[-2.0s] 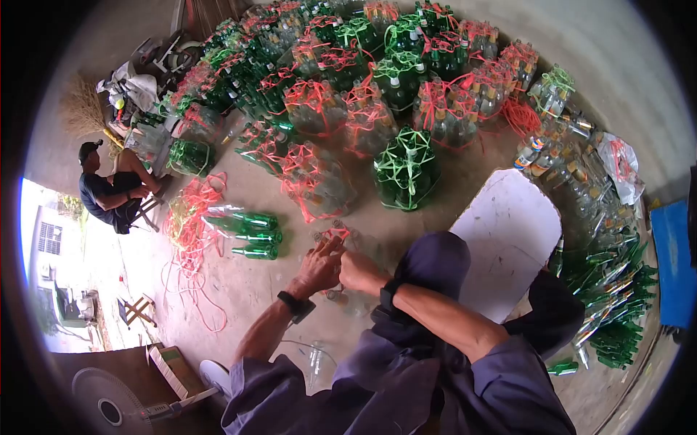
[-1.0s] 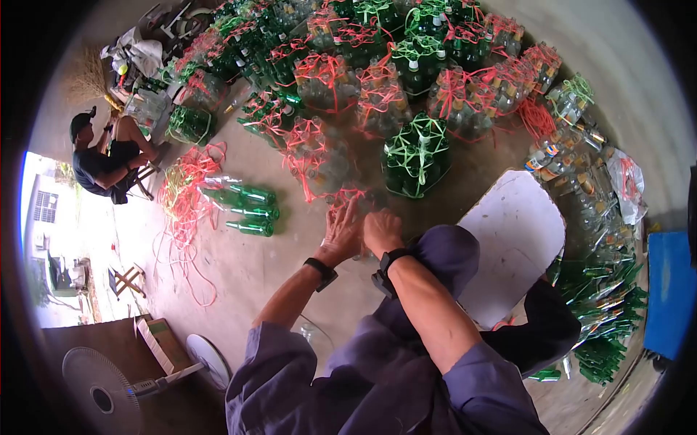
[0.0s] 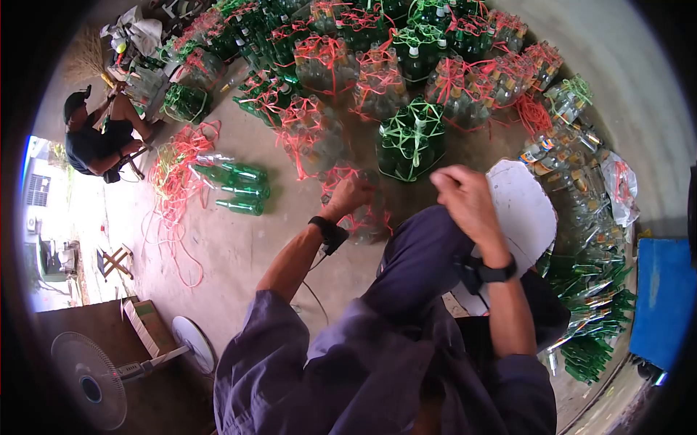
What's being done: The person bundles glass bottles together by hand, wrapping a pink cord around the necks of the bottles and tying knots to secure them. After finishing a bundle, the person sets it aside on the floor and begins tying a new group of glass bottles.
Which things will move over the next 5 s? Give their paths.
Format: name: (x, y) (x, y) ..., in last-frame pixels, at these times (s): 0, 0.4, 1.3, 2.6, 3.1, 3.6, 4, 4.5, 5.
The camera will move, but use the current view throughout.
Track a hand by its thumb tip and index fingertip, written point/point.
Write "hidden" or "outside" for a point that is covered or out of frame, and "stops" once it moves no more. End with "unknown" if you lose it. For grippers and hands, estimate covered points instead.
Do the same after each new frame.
bundle of clear glass bottles tied with pink cord: (356, 203) (359, 205) (357, 205) (363, 218) (363, 218) (363, 218) (363, 218) hidden hidden
left hand: (371, 197)/(369, 191) (370, 195)/(368, 189) (369, 192)/(369, 189) (341, 267)/(341, 270) (362, 292)/(366, 285) (369, 241)/(373, 238) (434, 227)/(430, 198) (438, 223)/(437, 196) (434, 219)/(435, 194)
right hand: (436, 178)/(436, 184) (506, 236)/(507, 244) (487, 255)/(486, 262) (482, 263)/(485, 269) (487, 269)/(490, 273) (522, 290)/(523, 292) (553, 330)/(557, 327) (555, 332)/(557, 329) (555, 337)/(559, 333)

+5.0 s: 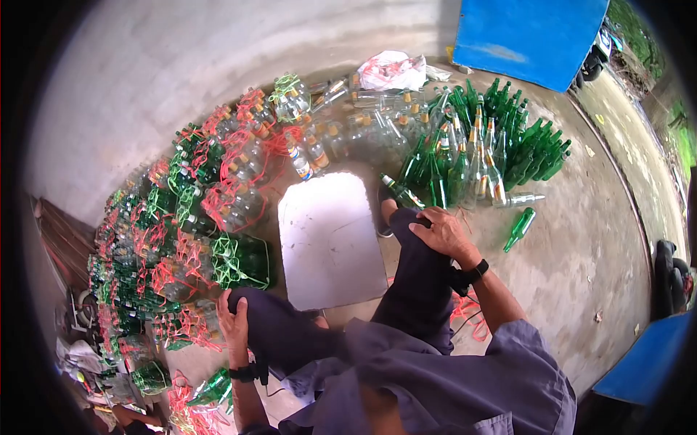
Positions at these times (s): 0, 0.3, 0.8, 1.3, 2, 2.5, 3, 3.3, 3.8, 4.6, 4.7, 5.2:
left hand: (241, 301)/(229, 290) (241, 301)/(229, 290) (240, 300)/(229, 291) (239, 296)/(230, 289) (291, 249)/(289, 248) (298, 254)/(287, 253) (299, 250)/(293, 249) (299, 251)/(296, 253) (299, 252)/(290, 252) (293, 240)/(290, 234) (279, 244)/(276, 236) (245, 288)/(242, 282)
right hand: (414, 227)/(422, 218) (414, 227)/(421, 217) (414, 228)/(422, 216) (413, 227)/(417, 219) (410, 227)/(416, 217) (406, 223)/(411, 217) (403, 221)/(408, 215) (404, 220)/(410, 214) (404, 220)/(409, 217) (429, 230)/(425, 221) (439, 257)/(435, 246) (437, 367)/(432, 364)

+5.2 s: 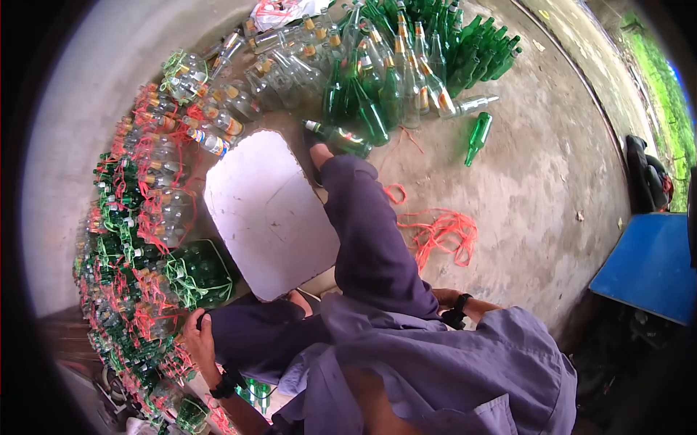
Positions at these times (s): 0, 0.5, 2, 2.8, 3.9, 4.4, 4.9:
left hand: (205, 317)/(200, 312) (205, 314)/(201, 309) (207, 315)/(202, 311) (207, 308)/(202, 305) (206, 328)/(206, 327) stops
right hand: (428, 311)/(422, 308) (424, 302)/(422, 300) (410, 264)/(416, 267) (408, 260)/(401, 247) (226, 186)/(223, 185) (232, 252)/(228, 239) (244, 313)/(230, 294)

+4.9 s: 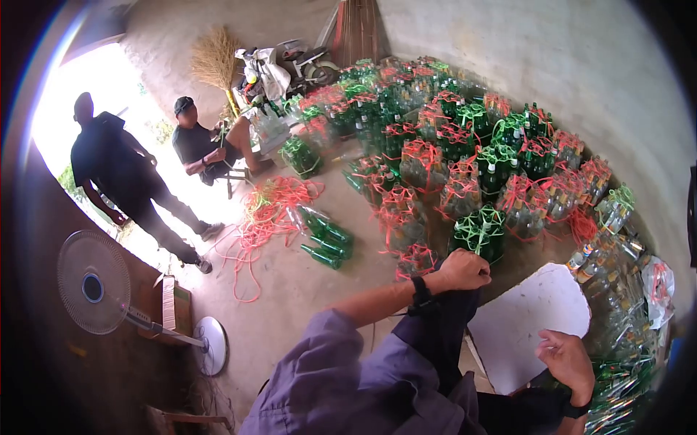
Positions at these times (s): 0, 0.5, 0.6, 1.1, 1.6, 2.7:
left hand: (487, 280)/(483, 276) (515, 292)/(514, 291) (516, 300)/(516, 298) (509, 312)/(510, 311) (503, 313)/(500, 308) (494, 320)/(493, 314)
right hand: (538, 354)/(544, 337) (505, 372)/(508, 354) (503, 362)/(506, 347) (512, 342)/(510, 340) (515, 341)/(514, 339) (532, 366)/(534, 370)

